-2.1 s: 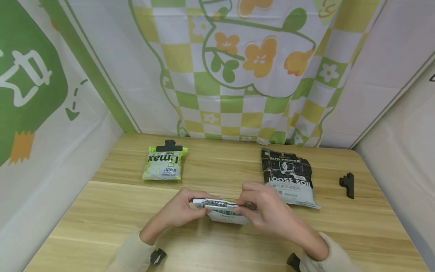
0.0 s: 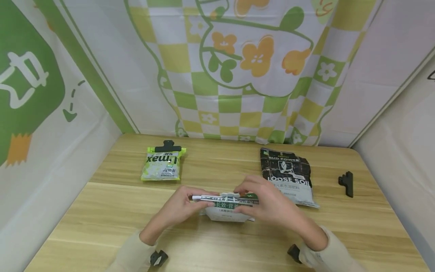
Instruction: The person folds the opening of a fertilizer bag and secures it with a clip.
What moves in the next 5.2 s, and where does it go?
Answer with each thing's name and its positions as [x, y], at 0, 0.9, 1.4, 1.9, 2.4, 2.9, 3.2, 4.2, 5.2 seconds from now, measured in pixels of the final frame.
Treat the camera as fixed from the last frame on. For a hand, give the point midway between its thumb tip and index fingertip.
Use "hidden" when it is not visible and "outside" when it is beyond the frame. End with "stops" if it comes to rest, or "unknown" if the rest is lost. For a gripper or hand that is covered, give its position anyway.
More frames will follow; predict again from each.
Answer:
white fertilizer bag with green stripe: [226, 209] [229, 211] [227, 210] [228, 209] [227, 208] [229, 195] [227, 185] [220, 167] [220, 168]
white bag clip: [230, 195] [230, 194] [229, 196] [230, 195] [229, 191] [232, 172] [229, 157] [222, 147] [222, 152]
left hand: [210, 199] [210, 198] [211, 202] [211, 200] [209, 195] [205, 182] [204, 167] [200, 152] [198, 153]
right hand: [228, 201] [244, 215] [231, 214] [228, 212] [230, 213] [235, 205] [233, 195] [225, 174] [225, 174]

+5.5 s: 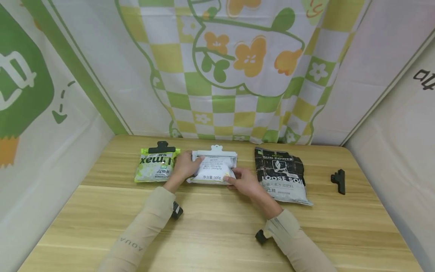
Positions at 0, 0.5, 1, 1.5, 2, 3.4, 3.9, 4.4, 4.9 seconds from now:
left hand: [193, 155] [195, 150] [217, 148] [230, 145] [241, 148] [252, 154] [256, 159] [258, 163] [260, 164]
right hand: [220, 175] [225, 171] [245, 169] [271, 173] [294, 180] [295, 187] [288, 186] [283, 191] [284, 192]

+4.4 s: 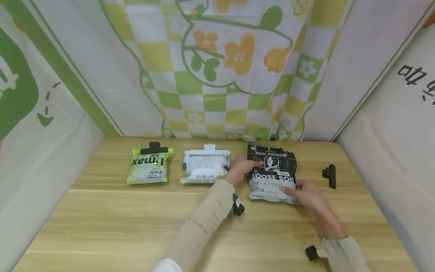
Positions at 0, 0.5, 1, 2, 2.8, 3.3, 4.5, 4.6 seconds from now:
black Bud Power loose soil bag: [273, 173] [273, 172] [270, 172] [244, 178] [219, 188] [216, 190] [216, 200] [216, 199]
left hand: [251, 161] [253, 162] [250, 160] [223, 165] [198, 179] [196, 184] [199, 195] [200, 192]
right hand: [276, 188] [277, 189] [271, 188] [246, 197] [225, 203] [223, 202] [223, 196] [223, 196]

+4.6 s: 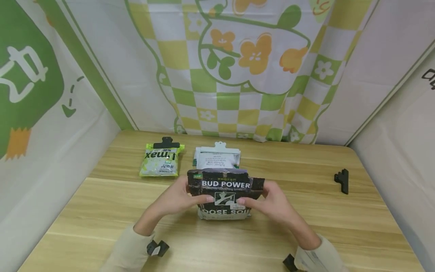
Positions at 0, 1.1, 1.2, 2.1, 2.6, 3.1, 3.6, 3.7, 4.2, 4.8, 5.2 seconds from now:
black Bud Power loose soil bag: [225, 196] [225, 195] [225, 196] [225, 197] [225, 197] [225, 196] [225, 203] [225, 203] [225, 206] stops
left hand: [209, 188] [208, 184] [208, 184] [193, 188] [193, 189] [200, 169] [209, 188] [209, 192] [206, 198] stops
right hand: [232, 194] [232, 187] [232, 188] [243, 192] [243, 192] [234, 185] [233, 195] [234, 195] [236, 196] [238, 198] [240, 196]

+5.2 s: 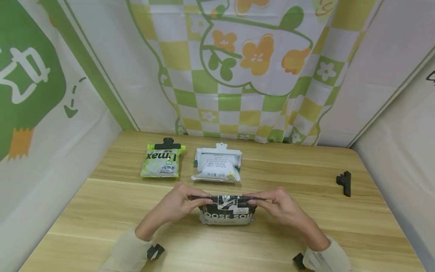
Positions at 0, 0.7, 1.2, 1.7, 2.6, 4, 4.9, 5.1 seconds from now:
black Bud Power loose soil bag: [228, 209] [240, 195] [241, 201] [242, 204] stops
left hand: [207, 200] [221, 186] [220, 194] [220, 202] stops
right hand: [241, 198] [254, 187] [255, 193] [256, 201] [254, 203] [307, 174] [321, 170] [321, 169]

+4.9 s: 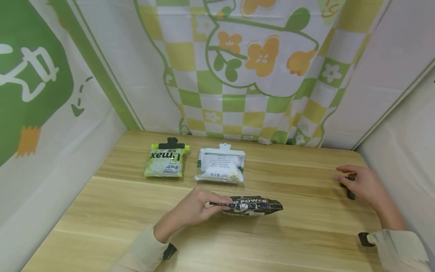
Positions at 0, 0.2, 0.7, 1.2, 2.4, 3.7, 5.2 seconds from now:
black bag clip: [350, 185] [350, 185] [350, 185] [350, 185] [345, 185] [322, 180] [294, 205]
right hand: [325, 172] [325, 172] [324, 170] [324, 173] [333, 180] [309, 176] [273, 207]

